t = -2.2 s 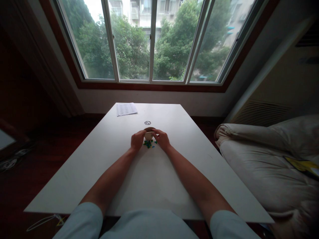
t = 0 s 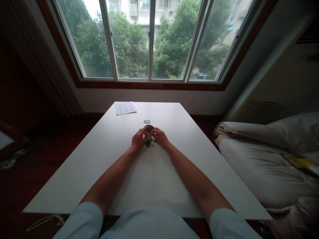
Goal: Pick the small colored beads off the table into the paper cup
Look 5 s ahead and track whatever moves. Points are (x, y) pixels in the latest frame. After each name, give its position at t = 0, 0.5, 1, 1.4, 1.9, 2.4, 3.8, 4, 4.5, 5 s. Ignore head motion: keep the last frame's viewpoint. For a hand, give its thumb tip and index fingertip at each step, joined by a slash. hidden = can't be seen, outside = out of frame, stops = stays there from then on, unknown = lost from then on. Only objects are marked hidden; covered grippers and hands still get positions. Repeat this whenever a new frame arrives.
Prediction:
left hand: (146, 136)/(147, 125) (147, 137)/(148, 125) (144, 135)/(143, 125) (143, 138)/(143, 138) (145, 142)/(146, 142) (146, 143)/(147, 142) (141, 140)/(144, 139) stops
right hand: (151, 133)/(150, 134) (153, 131)/(151, 130) (159, 129)/(156, 126) (158, 136)/(155, 135) (156, 140)/(153, 139) (154, 139)/(154, 139) (154, 138)/(153, 139) (156, 136)/(154, 136) (157, 137)/(153, 138) (155, 139)/(152, 138)

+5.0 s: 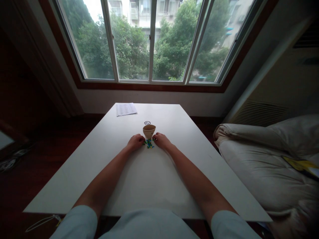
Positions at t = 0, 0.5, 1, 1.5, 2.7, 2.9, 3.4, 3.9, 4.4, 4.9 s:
right hand: (155, 140)/(152, 139) (155, 140)/(154, 140) (154, 140)/(153, 140) (154, 141)/(152, 140) (154, 134)/(152, 135) (154, 131)/(152, 132) (153, 130)/(151, 129) stops

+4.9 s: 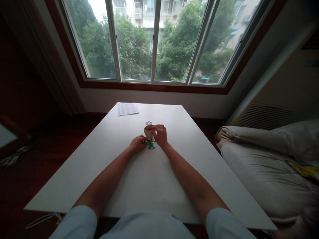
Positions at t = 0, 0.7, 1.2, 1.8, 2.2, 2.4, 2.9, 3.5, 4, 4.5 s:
right hand: (153, 130)/(152, 130) (155, 133)/(153, 132) (156, 134)/(153, 132) (161, 132)/(159, 126) (158, 139)/(155, 139) (157, 140)/(153, 140) (154, 141)/(151, 141) (154, 141)/(151, 141) (156, 140)/(153, 140) (158, 138)/(155, 139)

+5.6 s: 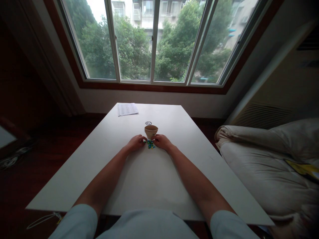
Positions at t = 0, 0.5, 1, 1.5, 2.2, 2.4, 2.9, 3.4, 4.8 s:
left hand: (144, 143)/(147, 141) (144, 143)/(147, 141) (145, 143)/(147, 140) (148, 141)/(149, 137) (152, 144)/(152, 139) (152, 145)/(153, 140) (146, 141)/(147, 137) stops
right hand: (155, 141)/(151, 140) (154, 141)/(150, 140) (157, 134)/(158, 130) (154, 133)/(154, 131) (156, 133)/(155, 133) (155, 134)/(155, 131) (156, 139)/(154, 139) (150, 146)/(149, 142) (154, 141)/(153, 140)

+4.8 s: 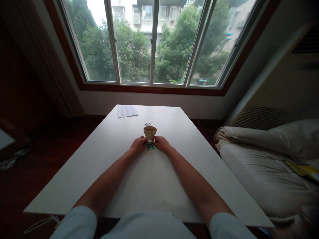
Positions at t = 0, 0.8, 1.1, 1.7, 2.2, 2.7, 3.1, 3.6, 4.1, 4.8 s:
left hand: (145, 144)/(148, 144) (146, 142)/(148, 143) (146, 140)/(147, 141) (147, 140)/(149, 141) (146, 139)/(150, 139) (148, 138)/(150, 138) (150, 139)/(152, 139) (149, 138)/(151, 135) (150, 140)/(151, 129) (148, 141)/(151, 132)

